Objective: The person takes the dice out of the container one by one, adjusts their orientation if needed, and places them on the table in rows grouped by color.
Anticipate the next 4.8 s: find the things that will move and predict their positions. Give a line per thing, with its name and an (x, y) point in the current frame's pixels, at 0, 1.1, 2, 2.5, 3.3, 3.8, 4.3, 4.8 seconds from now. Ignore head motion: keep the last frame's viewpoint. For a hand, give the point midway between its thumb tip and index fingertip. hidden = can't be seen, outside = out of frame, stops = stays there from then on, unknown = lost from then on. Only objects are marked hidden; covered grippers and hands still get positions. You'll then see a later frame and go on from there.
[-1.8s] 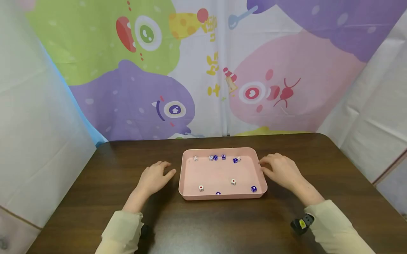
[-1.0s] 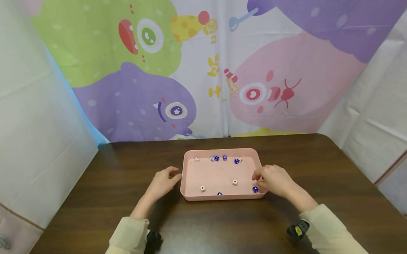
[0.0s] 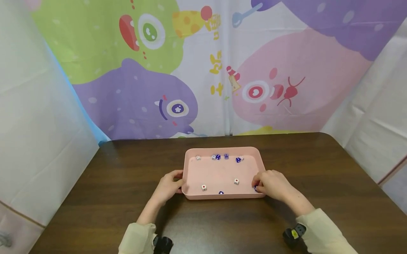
blue die: (256, 188) (241, 185) (208, 199) (196, 211) (187, 229) stops
right hand: (250, 184) (237, 180) (204, 196) (192, 209) (185, 224) (184, 224) (189, 212) (198, 198)

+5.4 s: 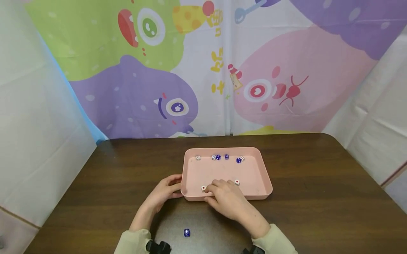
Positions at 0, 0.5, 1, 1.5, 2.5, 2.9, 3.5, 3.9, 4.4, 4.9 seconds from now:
blue die: hidden hidden hidden hidden (211, 200) (206, 215) (202, 228) (203, 229) stops
right hand: (203, 192) (206, 192) (210, 197) (210, 196) (206, 196) (201, 211) (199, 224) (200, 225) (201, 226) (203, 214)

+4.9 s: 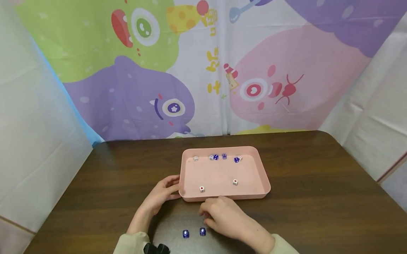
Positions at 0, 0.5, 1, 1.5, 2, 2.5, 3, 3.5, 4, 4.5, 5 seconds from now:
blue die: (237, 159) (237, 159) (237, 159) (236, 161) (237, 162) (241, 167) (239, 172) (236, 180) (232, 191) (225, 207) (219, 225)
right hand: (201, 214) (216, 185) (229, 167) (231, 158) (232, 159) (235, 165) (232, 169) (229, 177) (227, 187) (219, 204) (215, 222)

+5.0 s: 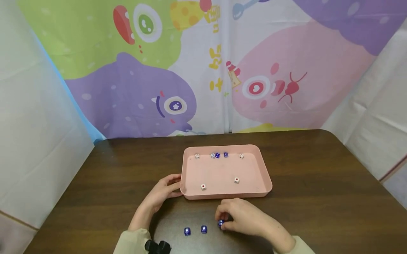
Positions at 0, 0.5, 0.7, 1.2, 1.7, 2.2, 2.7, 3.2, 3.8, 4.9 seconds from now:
blue die: (226, 155) (226, 155) (226, 155) (226, 155) (226, 155) (226, 155) (226, 155) (226, 156) (227, 159) (231, 167)
right hand: (217, 220) (217, 224) (217, 225) (215, 211) (218, 183) (219, 167) (223, 157) (222, 154) (221, 157) (225, 167)

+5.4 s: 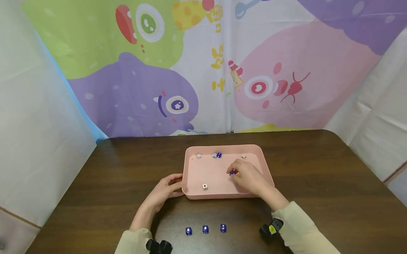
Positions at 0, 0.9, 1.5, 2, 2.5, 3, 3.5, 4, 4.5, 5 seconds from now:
blue die: (232, 173) (236, 186) (236, 204) (238, 221) (239, 227) stops
right hand: (227, 171) (230, 183) (231, 200) (235, 217) (236, 222) (235, 221) (226, 189) (224, 165) (220, 157) (216, 155)

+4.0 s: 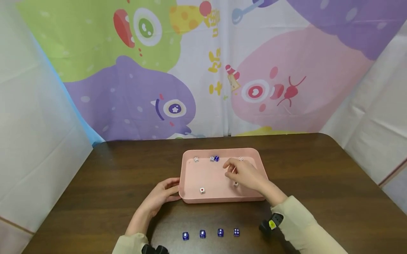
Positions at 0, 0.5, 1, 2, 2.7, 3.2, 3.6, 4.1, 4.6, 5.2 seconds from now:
blue die: (216, 159) (216, 159) (217, 159) (225, 165) (228, 172) (234, 183) (239, 195) (247, 215) (250, 228) (252, 231)
right hand: (222, 169) (217, 160) (214, 158) (219, 163) (223, 170) (228, 180) (234, 192) (243, 212) (247, 223) (247, 224)

